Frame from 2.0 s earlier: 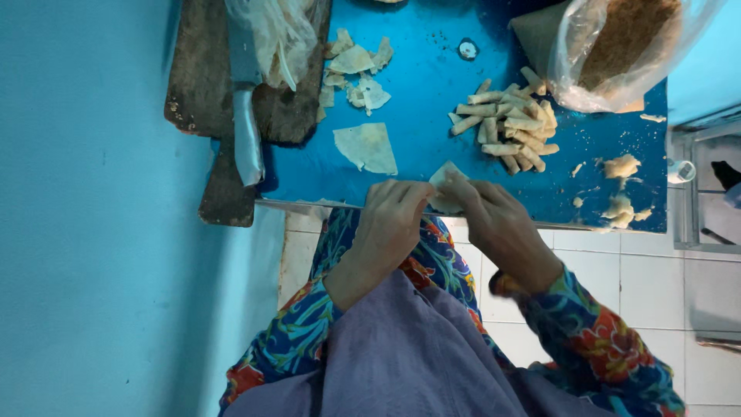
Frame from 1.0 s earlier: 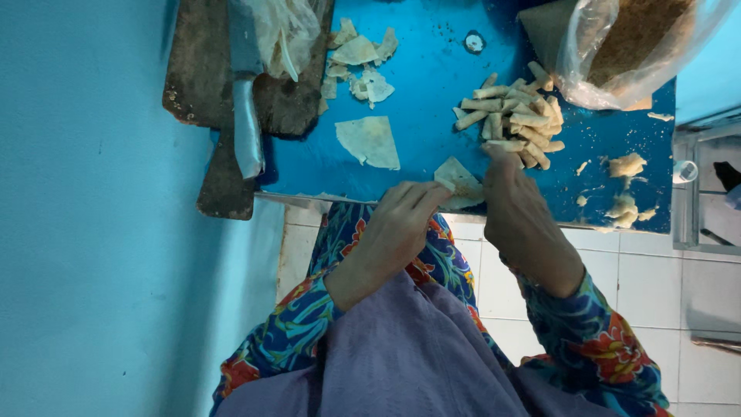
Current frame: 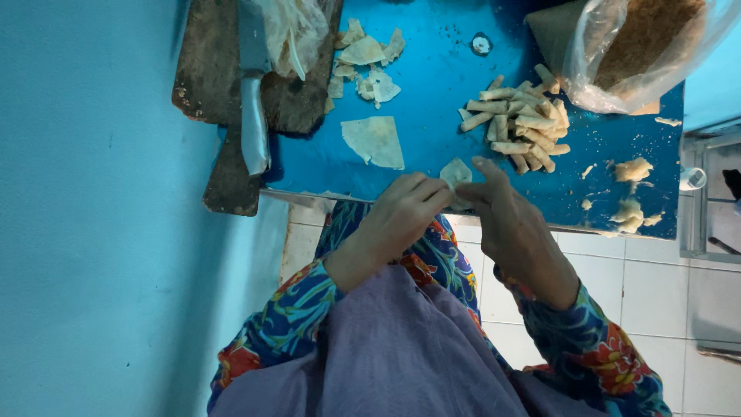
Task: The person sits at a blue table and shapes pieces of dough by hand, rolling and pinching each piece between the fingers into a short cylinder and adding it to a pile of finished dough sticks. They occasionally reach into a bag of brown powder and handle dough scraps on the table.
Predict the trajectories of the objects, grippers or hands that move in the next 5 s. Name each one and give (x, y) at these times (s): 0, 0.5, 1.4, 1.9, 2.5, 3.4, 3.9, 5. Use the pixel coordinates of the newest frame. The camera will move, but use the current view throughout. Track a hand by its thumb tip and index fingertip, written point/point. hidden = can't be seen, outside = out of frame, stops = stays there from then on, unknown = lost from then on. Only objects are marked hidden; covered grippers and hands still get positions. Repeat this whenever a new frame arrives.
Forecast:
thin dough wrapper (rolled into a stick): (457, 182) (450, 174) (450, 173) (449, 186) (453, 163) hidden hidden hidden
thin dough wrapper (rolled into a stick): (374, 141) (374, 141) (374, 141) (374, 141) (380, 140) (470, 183) (464, 187) (461, 186)
left hand: (434, 209)/(448, 197) (439, 191)/(447, 178) (432, 194)/(437, 184) (432, 216)/(433, 191) (374, 128)/(363, 107) (440, 199)/(440, 166) (430, 222)/(435, 205) (430, 221)/(438, 207)
right hand: (474, 203)/(479, 160) (469, 187)/(464, 136) (464, 191)/(463, 151) (468, 199)/(464, 179) (464, 171)/(468, 155) (523, 191)/(535, 155) (613, 263)/(600, 221) (501, 209)/(465, 200)

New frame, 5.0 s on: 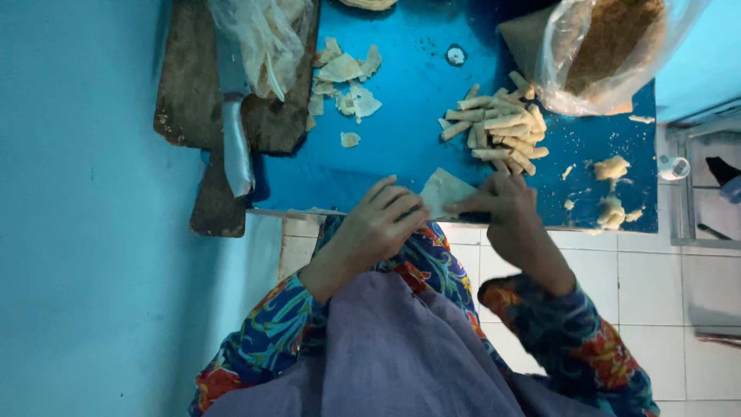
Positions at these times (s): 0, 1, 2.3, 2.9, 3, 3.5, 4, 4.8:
left hand: (418, 228)/(425, 214) (425, 210)/(411, 193) (429, 215)/(438, 201) (433, 210)/(441, 198) (433, 203)/(437, 196) (430, 206)/(433, 194) (427, 195)/(432, 178) (440, 218)/(430, 180)
right hand: (488, 212)/(451, 205) (590, 56)/outside (486, 200)/(480, 163) (454, 214)/(454, 167) (448, 202)/(443, 153) (453, 205)/(446, 162) (457, 184)/(453, 135) (464, 214)/(451, 181)

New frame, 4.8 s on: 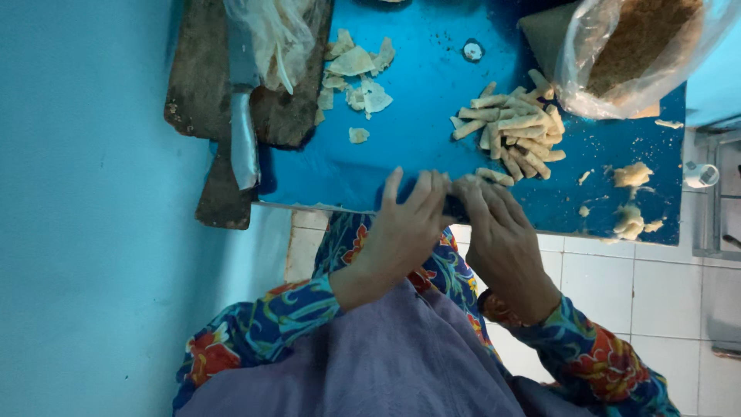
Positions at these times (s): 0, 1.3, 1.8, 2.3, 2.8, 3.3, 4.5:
large bunch of rolled dough sticks: (514, 130) (526, 124) (532, 115) (533, 93) (571, 89) (599, 308) hidden
left hand: (451, 217)/(443, 177) (537, 97)/(542, 79) (554, 79)/(558, 76) (520, 26)/(548, 51) (599, 59)/(602, 48) (639, 319)/(637, 296) (435, 231)/(439, 225)
right hand: (476, 213)/(465, 179) (476, 153)/(553, 96) (476, 127)/(549, 82) (510, 90)/(558, 53) (625, 70)/(594, 40) (639, 300)/(626, 269) (471, 206)/(464, 207)

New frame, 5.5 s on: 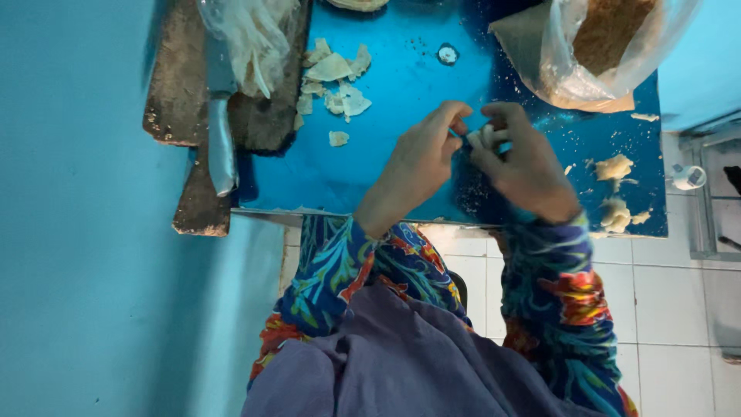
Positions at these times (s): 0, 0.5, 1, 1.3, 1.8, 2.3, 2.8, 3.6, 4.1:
small bunch of rolled dough sticks: (486, 139) (471, 175) (465, 190) (472, 237) (464, 268) hidden hidden hidden hidden
stack of wedge-shaped dough wrappers: (357, 3) (357, 3) (357, 3) (357, 3) (357, 3) (357, 3) (357, 3) (364, 62) (360, 228)
left hand: (463, 142)/(472, 110) (457, 171)/(465, 146) (445, 172)/(463, 154) (416, 180)/(433, 167) (360, 231)/(371, 221) (365, 258)/(373, 246) (404, 170)/(400, 174) (353, 87)/(362, 66) (317, 198)/(346, 144)
right hand: (472, 150)/(483, 114) (483, 170)/(465, 152) (498, 171)/(460, 168) (506, 201)/(447, 208) (471, 247)/(453, 245) (450, 218)/(452, 214) (470, 203)/(465, 186) (385, 78)/(377, 63) (389, 225)/(389, 213)

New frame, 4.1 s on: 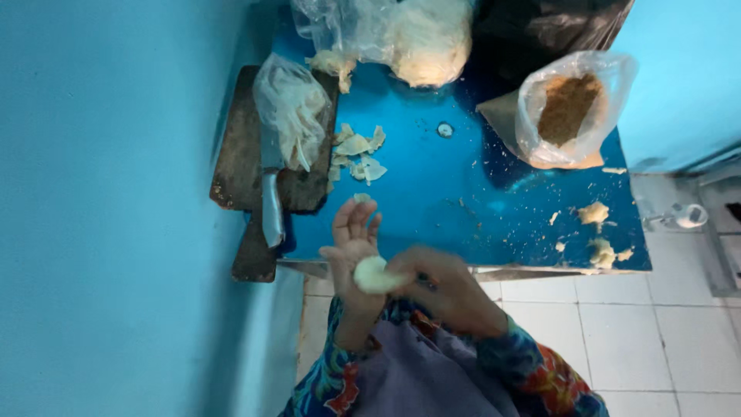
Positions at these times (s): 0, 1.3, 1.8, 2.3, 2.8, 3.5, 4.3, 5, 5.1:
stack of wedge-shaped dough wrappers: (377, 276) (497, 135) (399, 268) (493, 274) (475, 171) (412, 196) (379, 198) (366, 206) (366, 206)
left hand: (342, 250)/(364, 203) (322, 231)/(346, 206) (327, 230)/(341, 221) (401, 238)/(398, 215) (396, 207)/(395, 184) (409, 209)/(399, 190) (400, 204)/(381, 175) (438, 207)/(438, 204) (443, 205)/(442, 201)
right hand: (404, 271)/(403, 261) (484, 166)/(486, 154) (407, 248)/(406, 235) (501, 264)/(491, 250) (489, 184)/(480, 168) (429, 214)/(425, 193) (479, 211)/(475, 208) (476, 215)/(478, 212) (485, 209)/(486, 205)

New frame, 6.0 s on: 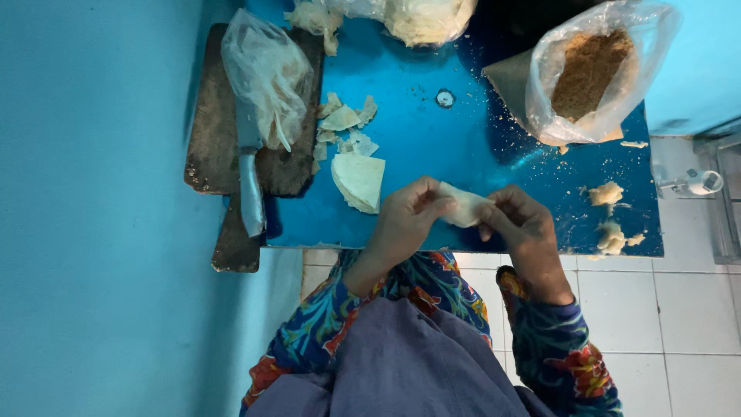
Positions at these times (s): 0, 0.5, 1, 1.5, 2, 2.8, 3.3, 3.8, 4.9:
thin wedge-shaped dough wrapper: (462, 206) (457, 209) (456, 206) (455, 212) (455, 217) (459, 214) (461, 214) (462, 213) (449, 216)
left hand: (451, 200)/(452, 199) (449, 194)/(441, 192) (443, 242)/(443, 222) (440, 250)/(443, 227) (441, 254)/(443, 230) (437, 249)/(445, 228) (440, 249)/(449, 230) (441, 242)/(450, 225) (438, 228)/(424, 226)
right hand: (484, 207)/(484, 210) (482, 214)/(482, 214) (518, 224)/(504, 210) (608, 240)/(590, 209) (476, 226)/(445, 198) (539, 234)/(492, 226) (559, 158)/(566, 134) (591, 105)/(608, 75) (456, 219)/(463, 188)

